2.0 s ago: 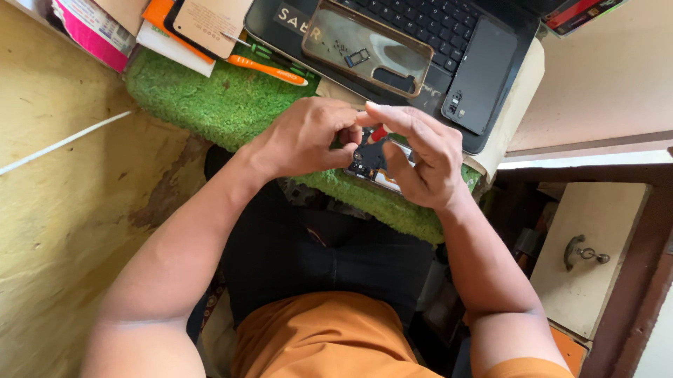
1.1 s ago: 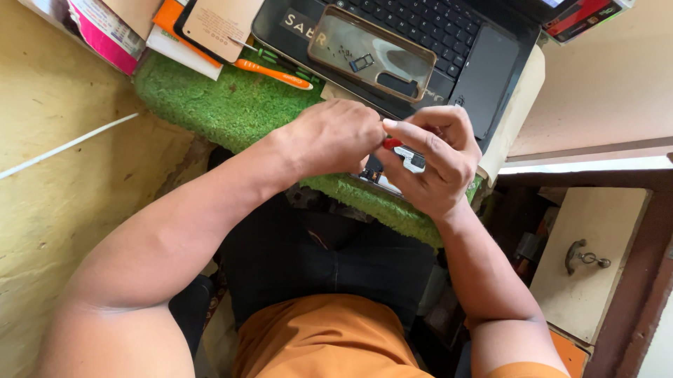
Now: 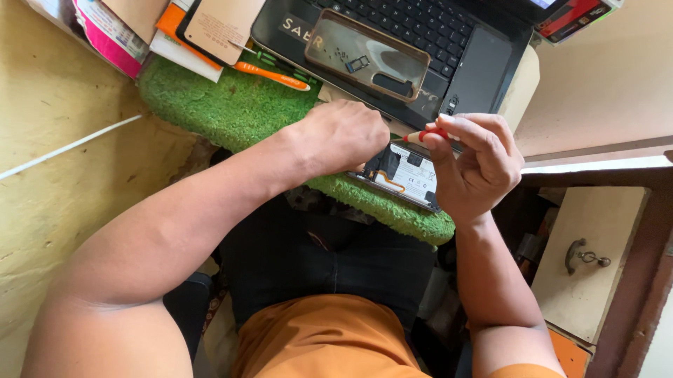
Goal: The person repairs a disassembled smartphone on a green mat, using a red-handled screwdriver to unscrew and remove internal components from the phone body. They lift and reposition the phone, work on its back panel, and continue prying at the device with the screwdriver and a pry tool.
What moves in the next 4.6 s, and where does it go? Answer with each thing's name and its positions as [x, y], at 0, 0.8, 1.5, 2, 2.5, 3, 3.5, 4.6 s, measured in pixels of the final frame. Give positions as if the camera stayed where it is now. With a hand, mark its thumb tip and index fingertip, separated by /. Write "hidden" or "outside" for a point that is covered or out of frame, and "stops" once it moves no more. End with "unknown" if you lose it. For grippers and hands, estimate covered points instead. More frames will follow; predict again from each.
red and white screwdriver: [426, 135] [433, 131] [407, 113] [399, 118] [402, 115] [379, 123] [390, 119] [384, 124]
left hand: [351, 156]/[356, 147] [323, 50]/[324, 51] [363, 164]/[343, 150] [359, 188]/[345, 153] [359, 187]/[343, 151] [361, 185]/[343, 149] [361, 185]/[358, 145] [361, 188]/[363, 144]
right hand: [427, 136]/[444, 120] [433, 129]/[451, 113] [396, 114]/[406, 92] [379, 122]/[392, 95] [382, 118]/[394, 90] [367, 139]/[369, 104] [369, 121]/[381, 88] [382, 132]/[377, 100]

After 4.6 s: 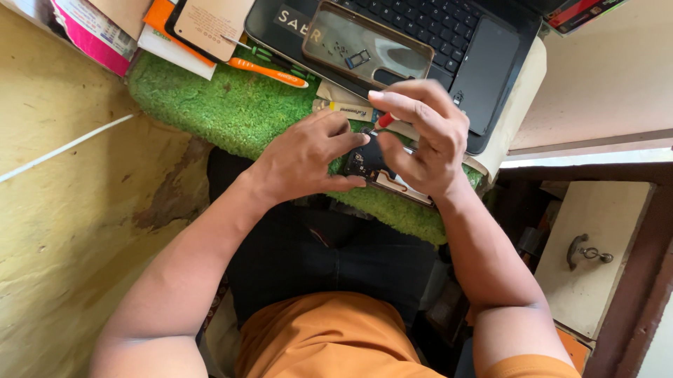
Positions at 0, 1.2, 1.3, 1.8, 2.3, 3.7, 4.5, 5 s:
red and white screwdriver: [385, 120] [396, 114] [396, 110] [394, 116] [391, 117] [422, 114] [405, 111] [392, 118]
left hand: [362, 184]/[363, 139] [363, 152]/[357, 130] [360, 139]/[356, 128] [361, 130]/[355, 131] [367, 129]/[371, 126] [357, 123]/[353, 121] [352, 132]/[351, 127] [360, 143]/[355, 126]
right hand: [383, 128]/[378, 96] [382, 120]/[388, 85] [383, 114]/[389, 80] [397, 116]/[398, 88] [389, 121]/[392, 93] [429, 114]/[440, 91] [405, 110]/[415, 85] [394, 117]/[389, 91]

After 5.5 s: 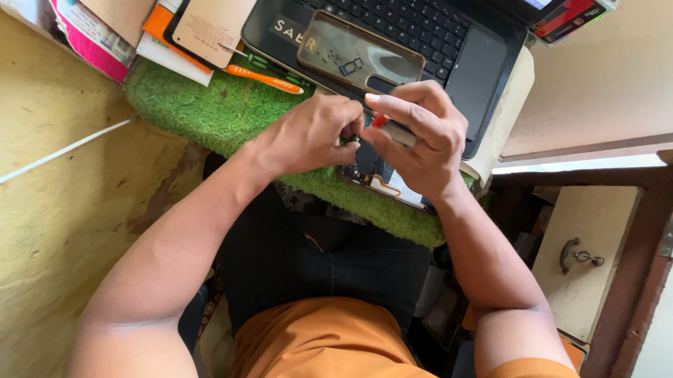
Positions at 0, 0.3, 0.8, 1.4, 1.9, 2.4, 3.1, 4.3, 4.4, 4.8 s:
red and white screwdriver: [380, 121] [378, 124] [385, 114] [411, 119] [410, 119] [401, 125] [391, 110] [375, 114] [382, 111] [388, 117]
left hand: [352, 149]/[350, 132] [355, 150]/[350, 132] [355, 152]/[350, 131] [360, 164]/[354, 131] [361, 164]/[354, 130] [361, 164]/[354, 130] [349, 180]/[345, 135] [351, 186]/[360, 140] stops
right hand: [362, 130]/[371, 97] [380, 126]/[372, 96] [378, 115]/[378, 92] [410, 116]/[418, 90] [409, 115]/[415, 90] [392, 127]/[395, 103] [381, 110]/[389, 84] [364, 125]/[362, 90] [368, 118]/[370, 82] [366, 120]/[378, 90]

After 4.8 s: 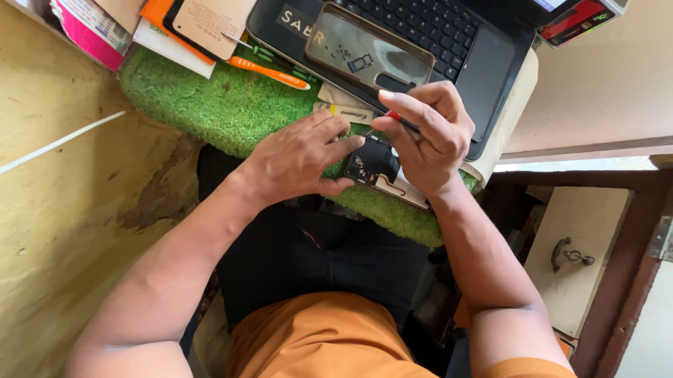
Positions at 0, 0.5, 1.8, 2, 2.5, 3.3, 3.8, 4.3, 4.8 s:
red and white screwdriver: [392, 116] [396, 116] [391, 106] [385, 114] [386, 108] [417, 111] [416, 111] [395, 112] [395, 111]
left hand: [349, 186]/[360, 138] [349, 184]/[360, 139] [356, 134]/[354, 128] [356, 134]/[361, 128] [359, 128]/[361, 123] [359, 118]/[360, 117] [348, 130]/[352, 121] [348, 122]/[342, 120] [345, 131]/[343, 127]
right hand: [370, 117]/[384, 88] [373, 120]/[390, 79] [378, 107]/[389, 77] [371, 123]/[386, 93] [382, 104]/[389, 82] [420, 104]/[439, 83] [418, 103]/[437, 82] [396, 107]/[409, 86] [396, 104]/[406, 84]

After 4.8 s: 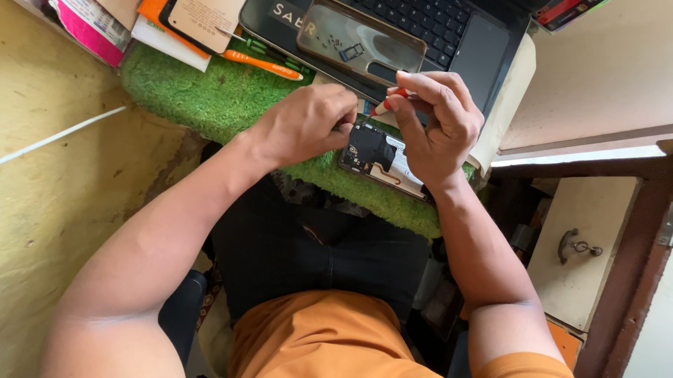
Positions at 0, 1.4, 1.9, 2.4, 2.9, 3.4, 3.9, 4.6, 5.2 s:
red and white screwdriver: [391, 102] [409, 100] [415, 97] [413, 97] [412, 98] [414, 99] [418, 98] [419, 103] [372, 143]
left hand: [344, 126]/[341, 121] [357, 110]/[359, 119] [351, 118]/[354, 115] [348, 123]/[350, 115] [342, 129]/[342, 121] [342, 136]/[343, 123] [322, 40]/[322, 41] unknown
right hand: [392, 95]/[401, 74] [421, 87]/[423, 72] [429, 86]/[431, 71] [428, 84]/[431, 72] [426, 86]/[430, 73] [427, 87]/[430, 74] [434, 86]/[436, 73] [430, 92]/[433, 78] [369, 139]/[373, 120]

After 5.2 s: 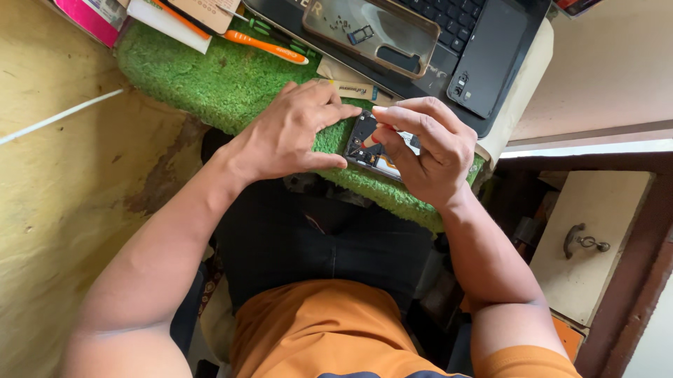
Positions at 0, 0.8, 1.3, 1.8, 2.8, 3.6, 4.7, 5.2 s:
red and white screwdriver: [379, 132] [376, 132] [363, 143] [362, 142] [373, 132] [369, 132] stops
left hand: [342, 168]/[358, 112] [347, 161]/[362, 107] [348, 160]/[359, 112] [349, 159]/[362, 107] [350, 159]/[363, 105] [345, 152]/[361, 108] [348, 147]/[349, 143] [353, 145]/[351, 140]
right hand: [375, 128]/[380, 108] [373, 125]/[381, 102] [366, 147]/[350, 130] [364, 140]/[354, 123] [356, 143]/[362, 111] [362, 139]/[366, 109] stops

